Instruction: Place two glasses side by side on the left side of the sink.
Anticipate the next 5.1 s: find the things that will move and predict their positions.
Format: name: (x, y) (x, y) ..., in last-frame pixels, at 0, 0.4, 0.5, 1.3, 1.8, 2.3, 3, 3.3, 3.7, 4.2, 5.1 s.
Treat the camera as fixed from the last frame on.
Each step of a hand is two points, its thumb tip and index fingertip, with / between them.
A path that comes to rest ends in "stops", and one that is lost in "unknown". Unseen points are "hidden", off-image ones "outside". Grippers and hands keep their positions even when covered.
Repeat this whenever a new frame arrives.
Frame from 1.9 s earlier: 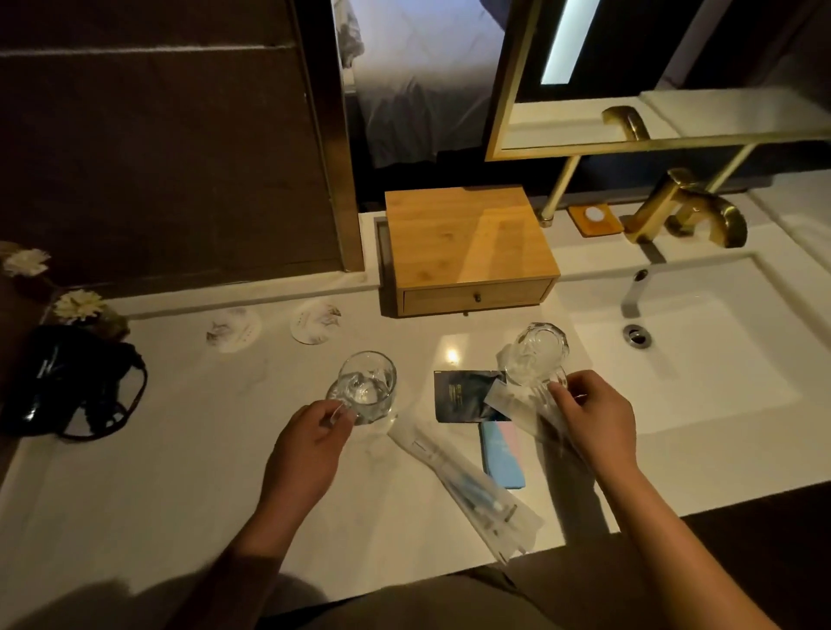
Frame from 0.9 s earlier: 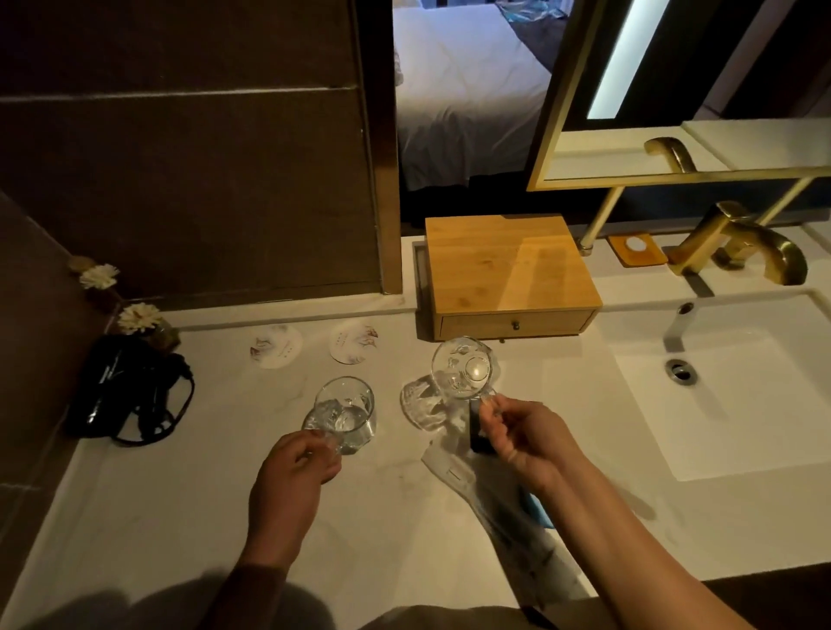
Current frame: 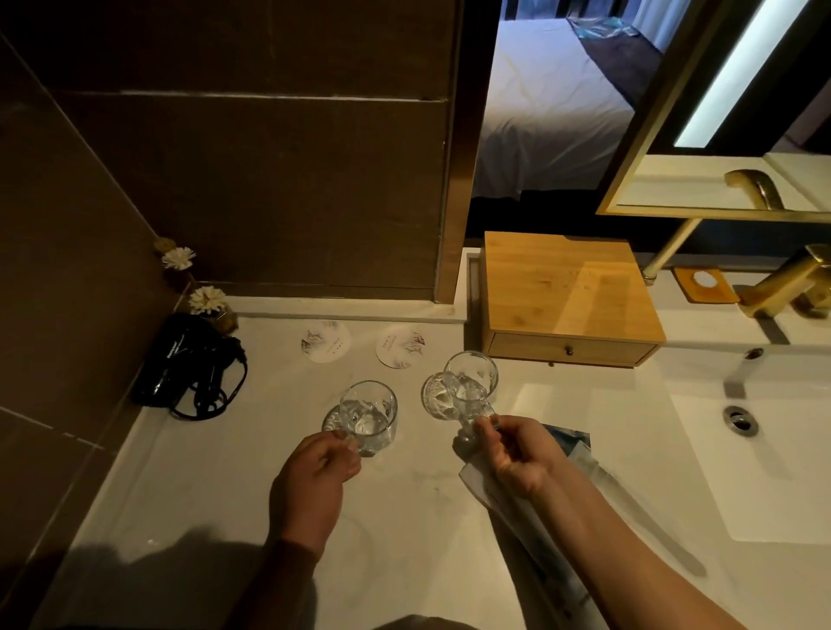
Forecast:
clear glass mug: (367, 418) (369, 419) (369, 421) (346, 417) (311, 389) (305, 341) (317, 322) stops
clear glass mug: (470, 384) (479, 384) (480, 386) (477, 384) (437, 370) (395, 339) (407, 328) (408, 328) (400, 328) (405, 324) (396, 327)
left hand: (350, 448)/(355, 442) (354, 447)/(355, 443) (355, 450)/(355, 443) (328, 443)/(332, 440) (288, 417)/(292, 410) (280, 363)/(284, 356) (297, 338)/(299, 333) (300, 344)/(300, 340) (299, 343)/(304, 342) (292, 348)/(300, 341) (300, 342)/(302, 344)
right hand: (479, 426)/(476, 418) (480, 423)/(469, 424) (496, 413)/(474, 428) (492, 413)/(485, 416) (464, 398)/(458, 397) (419, 366)/(415, 365) (422, 355)/(418, 355) (419, 355)/(414, 355) (408, 352)/(407, 355) (409, 345)/(406, 349) (391, 355)/(390, 366)

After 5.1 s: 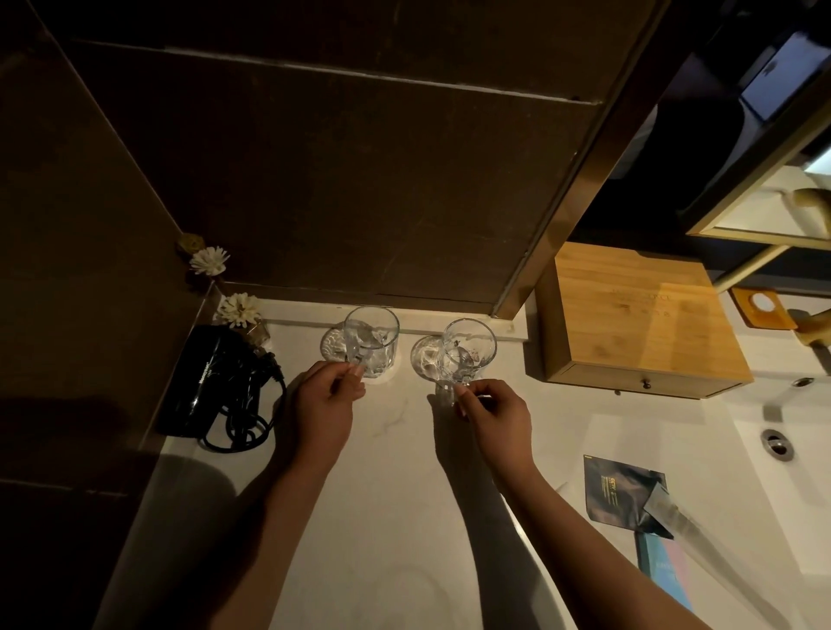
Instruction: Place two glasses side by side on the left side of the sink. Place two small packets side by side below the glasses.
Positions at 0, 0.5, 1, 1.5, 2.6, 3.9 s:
blue and pink packet: (663, 566) (663, 566) (663, 566) (663, 566) (663, 566) (694, 556)
black sachet: (626, 495) (626, 495) (626, 495) (626, 495) (626, 495) (602, 481)
left hand: (359, 368)/(362, 371) (376, 373)/(378, 379) (379, 376)/(374, 384) (373, 381)/(375, 383) (384, 467)/(392, 456) (612, 519)/(607, 466)
right hand: (462, 385)/(458, 396) (461, 386)/(459, 399) (461, 383)/(458, 397) (463, 380)/(460, 392) (550, 436)/(544, 429) (691, 559)/(701, 550)

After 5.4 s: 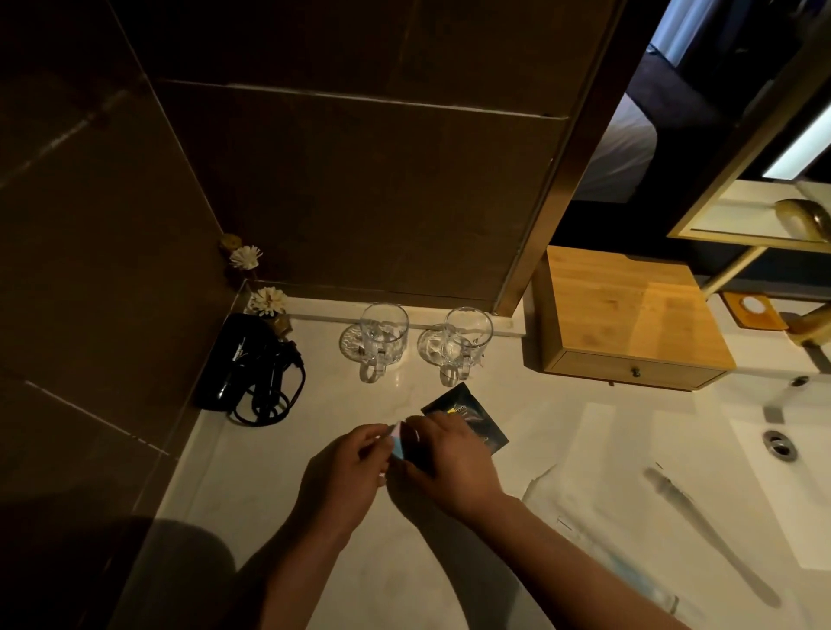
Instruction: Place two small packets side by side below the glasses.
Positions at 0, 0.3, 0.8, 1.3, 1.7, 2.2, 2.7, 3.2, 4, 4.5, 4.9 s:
blue and pink packet: (397, 442) (392, 439) (389, 440) (379, 429) (393, 424) (394, 435) (386, 424) (379, 405) (379, 397) stops
black sachet: (466, 418) (448, 409) (460, 430) (461, 419) (458, 419) (457, 417) (457, 417) (456, 411) (456, 404) stops
left hand: (386, 435)/(388, 427) (374, 462)/(360, 422) (396, 466)/(386, 408) (387, 461)/(373, 409) (392, 447)/(382, 396) (423, 444)/(371, 400) (399, 457)/(392, 416) (380, 449)/(389, 416) (375, 445)/(389, 410) (379, 451)/(375, 413) (476, 522)/(486, 501)
right hand: (398, 453)/(405, 430) (433, 431)/(439, 411) (483, 441)/(478, 420) (457, 454)/(452, 433) (461, 453)/(457, 433) (449, 448)/(458, 432) (448, 453)/(454, 427) (449, 447)/(453, 420) (447, 436)/(453, 411) (460, 434)/(465, 412) (615, 525)/(617, 508)

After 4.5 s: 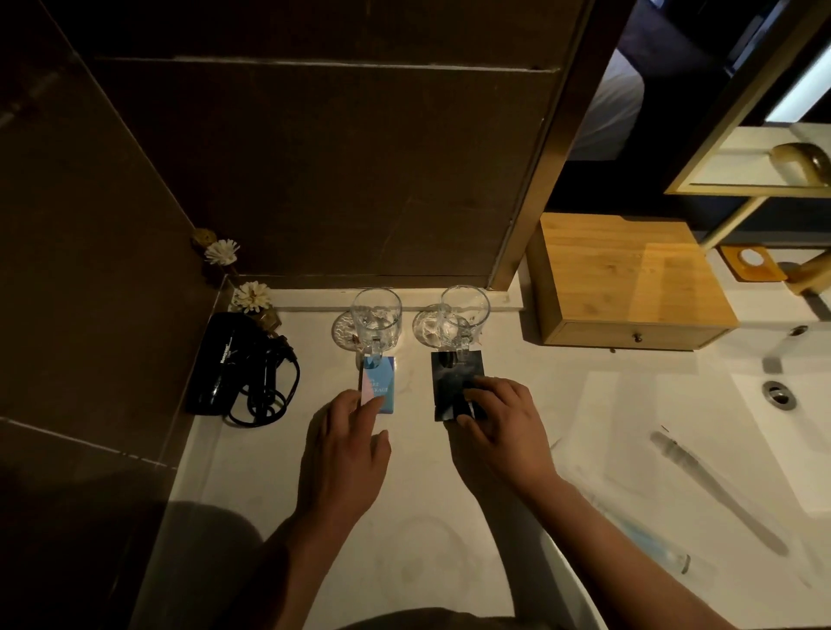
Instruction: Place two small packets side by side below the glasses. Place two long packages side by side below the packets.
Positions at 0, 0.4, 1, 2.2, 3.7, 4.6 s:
long wrapped toothbrush package: hidden hidden (662, 585) (485, 475) (377, 505) (384, 505)
long wrapped toothbrush package: (623, 517) (623, 517) (648, 540) (619, 497) (460, 516) (452, 519)
left hand: (382, 440)/(375, 403) (486, 502)/(494, 480) (591, 525)/(598, 491) (475, 490)/(494, 501) (420, 549)/(404, 503) (441, 503)/(456, 513)
right hand: (463, 416)/(467, 393) (626, 494)/(626, 476) (682, 551)/(675, 540) (665, 505)/(667, 508) (495, 453)/(486, 441) (471, 495)/(456, 517)

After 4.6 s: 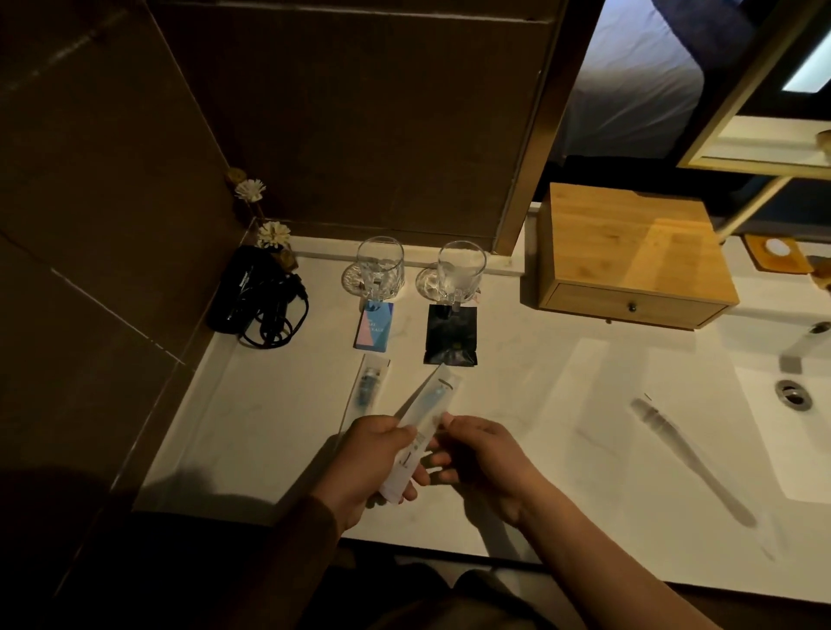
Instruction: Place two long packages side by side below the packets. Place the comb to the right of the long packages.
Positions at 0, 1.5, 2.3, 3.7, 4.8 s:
long wrapped toothbrush package: (360, 413) (340, 431) (338, 431) (341, 437) (341, 437)
long wrapped toothbrush package: (418, 434) (397, 443) stops
left hand: (410, 418)/(424, 433) (359, 437)/(358, 406) (355, 439)/(357, 406) (362, 430)/(373, 399) (319, 405)/(312, 373)
right hand: (439, 416)/(425, 437) (399, 412)/(412, 388) (401, 417)/(414, 395) (457, 359)/(466, 339) (675, 451)/(693, 450)

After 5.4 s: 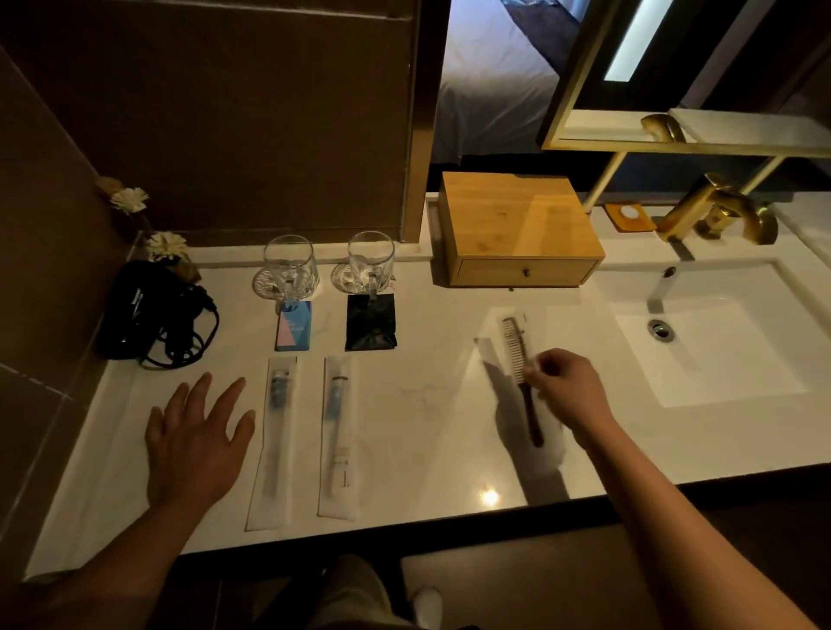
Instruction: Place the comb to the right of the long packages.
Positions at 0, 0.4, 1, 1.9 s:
comb in clear wrapper: (526, 383) (416, 420) (401, 426) (393, 426)
right hand: (525, 368)/(526, 373) (423, 394)/(422, 389) (421, 401)/(414, 400) (403, 402)/(406, 393)

